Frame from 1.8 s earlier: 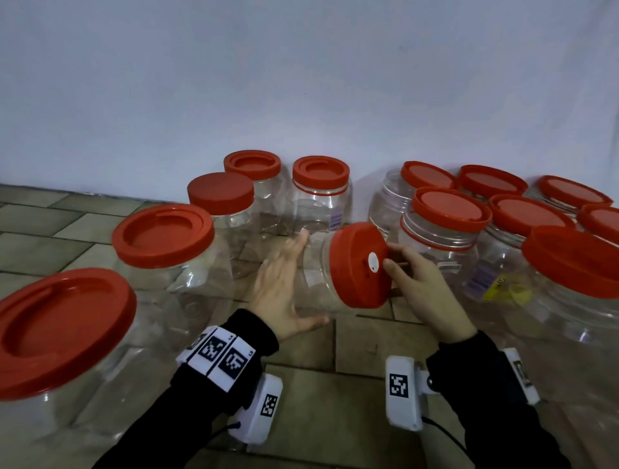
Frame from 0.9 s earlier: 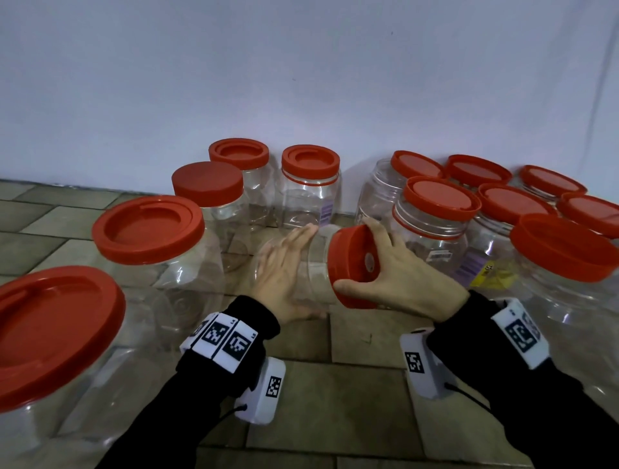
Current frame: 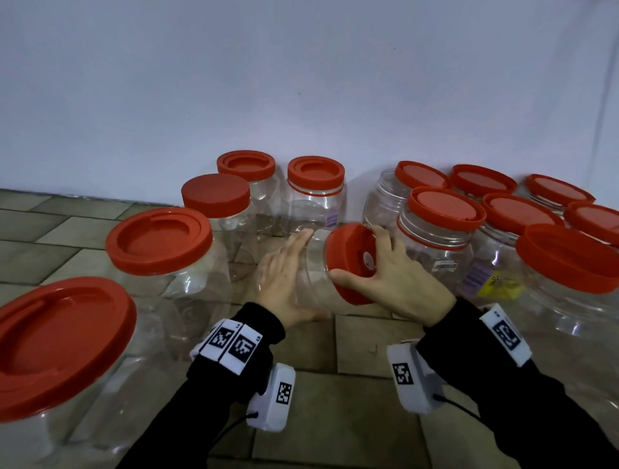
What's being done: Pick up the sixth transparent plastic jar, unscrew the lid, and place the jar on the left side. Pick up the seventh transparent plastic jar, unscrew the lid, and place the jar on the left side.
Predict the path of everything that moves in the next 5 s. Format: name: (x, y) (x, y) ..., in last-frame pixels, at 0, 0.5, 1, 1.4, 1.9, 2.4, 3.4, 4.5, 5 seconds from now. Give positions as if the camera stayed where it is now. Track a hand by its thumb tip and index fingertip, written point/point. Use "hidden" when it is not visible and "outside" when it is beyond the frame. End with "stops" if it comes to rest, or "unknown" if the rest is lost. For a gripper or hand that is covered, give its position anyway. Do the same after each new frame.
clear jar (white-sticker lid): (302, 270) (300, 264) (302, 259) (295, 254) (300, 252) stops
red lid with white sticker: (351, 263) (347, 255) (307, 216) (297, 211) stops
clear jar with red neck ring and barcode: (433, 253) (433, 253) (433, 253) (433, 253) (433, 253) (421, 258) (353, 331) (331, 329) (326, 329)
red recessed lid with handle: (446, 209) (446, 209) (446, 209) (446, 209) (446, 209) (444, 219) (403, 292) (394, 319) (389, 319)
left hand: (335, 316)/(319, 235) (335, 305)/(309, 229) (322, 269)/(267, 221) (313, 255)/(249, 218) (424, 270)/(397, 220) (437, 276)/(393, 223) (371, 390)/(332, 262) (357, 389)/(341, 270) (350, 387)/(332, 268)
right hand: (330, 280)/(360, 221) (330, 254)/(360, 219) (320, 263)/(333, 220) (332, 271)/(331, 238) (446, 218)/(452, 193) (434, 248)/(445, 222) (406, 270)/(400, 250) (379, 330)/(381, 254) (375, 305)/(372, 256)

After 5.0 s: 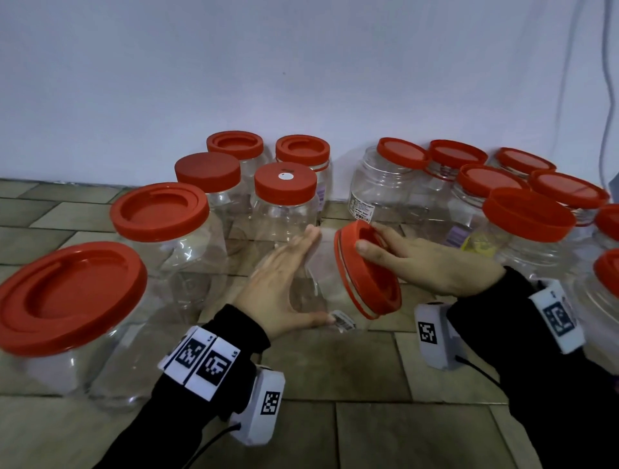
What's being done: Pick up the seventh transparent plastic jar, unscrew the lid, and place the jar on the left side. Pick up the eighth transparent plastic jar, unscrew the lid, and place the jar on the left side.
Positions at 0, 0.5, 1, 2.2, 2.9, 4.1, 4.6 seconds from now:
clear jar with red neck ring and barcode: (317, 277) (314, 278) (317, 279) (264, 279) stops
red recessed lid with handle: (371, 268) (367, 268) (371, 272) (261, 227) stops
round clear jar with white label: (381, 190) (381, 190) (381, 190) (381, 190) (381, 190) (388, 208) (395, 274)
red recessed lid: (403, 153) (403, 153) (403, 153) (403, 153) (403, 153) (428, 174) (468, 232)
left hand: (339, 322)/(321, 226) (339, 324)/(320, 227) (341, 327)/(322, 228) (260, 290)/(216, 243) (388, 259)/(372, 213) (400, 231)/(349, 195) (403, 320)/(346, 238)
right hand: (358, 251)/(356, 219) (363, 296)/(345, 208) (369, 293)/(343, 217) (277, 280)/(303, 218) (386, 208)/(400, 173) (424, 184)/(433, 166) (516, 206)/(526, 191)

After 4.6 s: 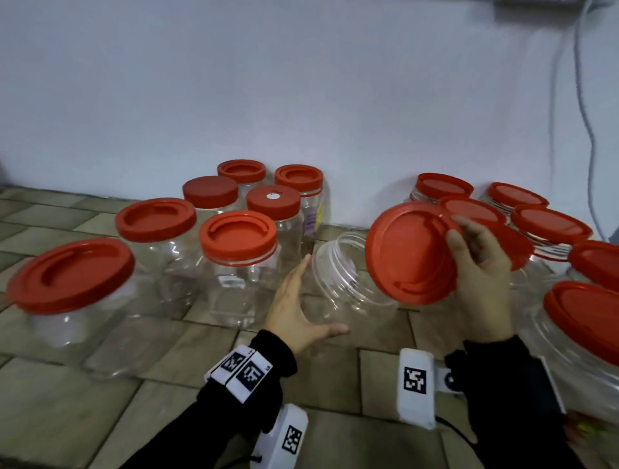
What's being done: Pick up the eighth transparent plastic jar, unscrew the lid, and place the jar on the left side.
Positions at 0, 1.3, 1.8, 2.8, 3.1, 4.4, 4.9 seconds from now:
round clear jar with white label: (343, 285) (338, 380) (349, 381) (316, 354) (312, 345) (318, 351) (309, 348)
red recessed lid: (413, 252) (422, 387) (424, 381) (384, 359) (381, 349) (391, 355) (368, 333)
left hand: (350, 330)/(308, 251) (371, 465)/(354, 308) (382, 463)/(367, 312) (339, 431)/(331, 293) (331, 417)/(330, 289) (340, 433)/(333, 296) (332, 430)/(301, 292)
right hand: (450, 230)/(452, 216) (412, 430)/(415, 297) (417, 374)/(415, 312) (374, 351)/(387, 294) (352, 354)/(380, 283) (363, 375)/(394, 287) (378, 326)/(378, 293)

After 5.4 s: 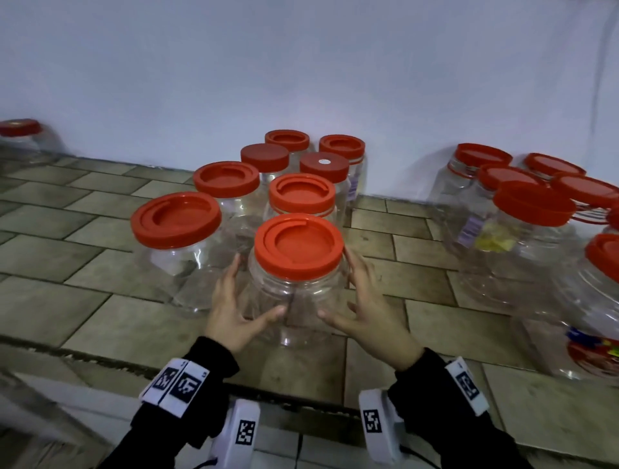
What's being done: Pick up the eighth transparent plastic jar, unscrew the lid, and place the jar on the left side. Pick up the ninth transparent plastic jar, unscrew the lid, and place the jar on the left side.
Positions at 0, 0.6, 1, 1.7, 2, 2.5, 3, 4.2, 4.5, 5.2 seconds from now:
round clear jar with white label: (295, 302) (281, 294) stops
red recessed lid: (299, 246) (272, 239) stops
clear jar with colourful label: (580, 324) (580, 324) (580, 324) (604, 337) (556, 328) (451, 284) (444, 284) (446, 282) (449, 281) (456, 280)
red recessed lid: (605, 255) (605, 255) (605, 255) outside outside (504, 274) (486, 279) (506, 284) stops
left hand: (289, 314)/(240, 250) (335, 280)/(333, 216) (529, 327)/(531, 293) outside/(559, 267) (581, 363)/(513, 264) (467, 339)/(445, 237) (471, 342)/(440, 232) (475, 333)/(462, 231) (477, 332)/(465, 230) (488, 331)/(460, 229)
right hand: (313, 311)/(343, 241) (382, 295)/(397, 242) outside outside outside (518, 237)/(522, 233) (498, 242)/(491, 224) (496, 285)/(500, 226) (494, 281)/(494, 226) (510, 311)/(502, 223)

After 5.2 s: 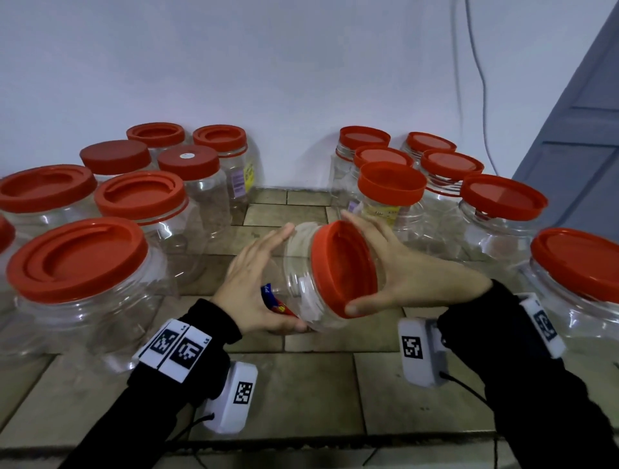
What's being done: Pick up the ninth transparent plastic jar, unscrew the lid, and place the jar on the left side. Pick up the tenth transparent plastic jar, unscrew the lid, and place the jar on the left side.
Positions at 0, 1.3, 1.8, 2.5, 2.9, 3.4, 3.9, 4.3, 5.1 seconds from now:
clear jar with colourful label: (292, 278) (276, 236) (286, 209) (284, 172) stops
red recessed lid: (344, 269) (306, 212) (290, 173) (284, 143) stops
plain clear jar: (392, 220) (392, 220) (392, 220) (392, 220) (392, 220) (386, 235) (329, 221) (287, 212) (287, 216)
deep flat-topped red lid: (392, 183) (392, 183) (392, 183) (392, 183) (392, 183) (398, 183) (363, 171) (318, 188) (330, 209)
left hand: (313, 332)/(294, 221) (289, 268)/(263, 191) (295, 216)/(252, 183) (289, 180)/(249, 155) (334, 199)/(317, 167) (397, 261)/(365, 196) (340, 253)/(305, 185) (290, 257)/(273, 186) (305, 256)/(292, 182)
right hand: (338, 305)/(343, 209) (341, 169)/(322, 203) (278, 213)/(320, 177) (280, 176)/(313, 149) (300, 146)/(321, 100) (396, 220)/(392, 190) (392, 159)/(392, 135) (339, 177)/(328, 180) (316, 235)/(326, 165)

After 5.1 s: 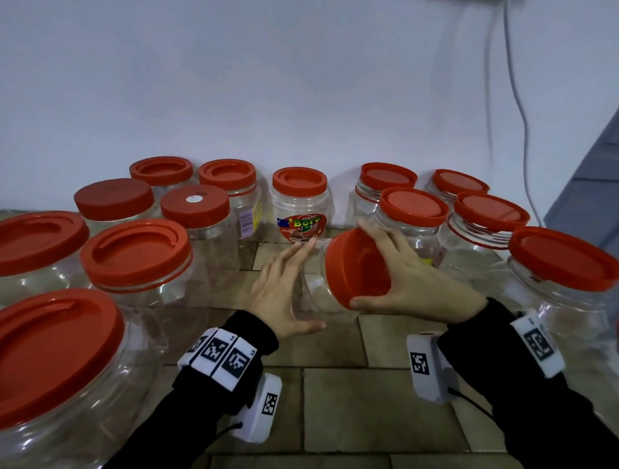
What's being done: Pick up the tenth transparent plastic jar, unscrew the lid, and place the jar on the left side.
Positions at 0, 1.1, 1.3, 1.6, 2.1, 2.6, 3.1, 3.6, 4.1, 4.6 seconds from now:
deep flat-topped red lid: (358, 268) (352, 271) (353, 269) (354, 268) (355, 266) (354, 268) (347, 266) (349, 265) (352, 266) (346, 262)
left hand: (329, 326)/(317, 240) (330, 322)/(313, 238) (329, 324)/(316, 238) (326, 320)/(310, 236) (328, 323)/(312, 239) (326, 323)/(308, 241) (322, 324)/(303, 240) stops
right hand: (346, 307)/(356, 219) (360, 321)/(322, 236) (357, 320)/(327, 232) (364, 315)/(320, 236) (345, 306)/(346, 212) (340, 284)/(350, 220) (334, 289)/(340, 222) (326, 260)/(347, 226) (328, 257)/(351, 225) (341, 299)/(336, 217)

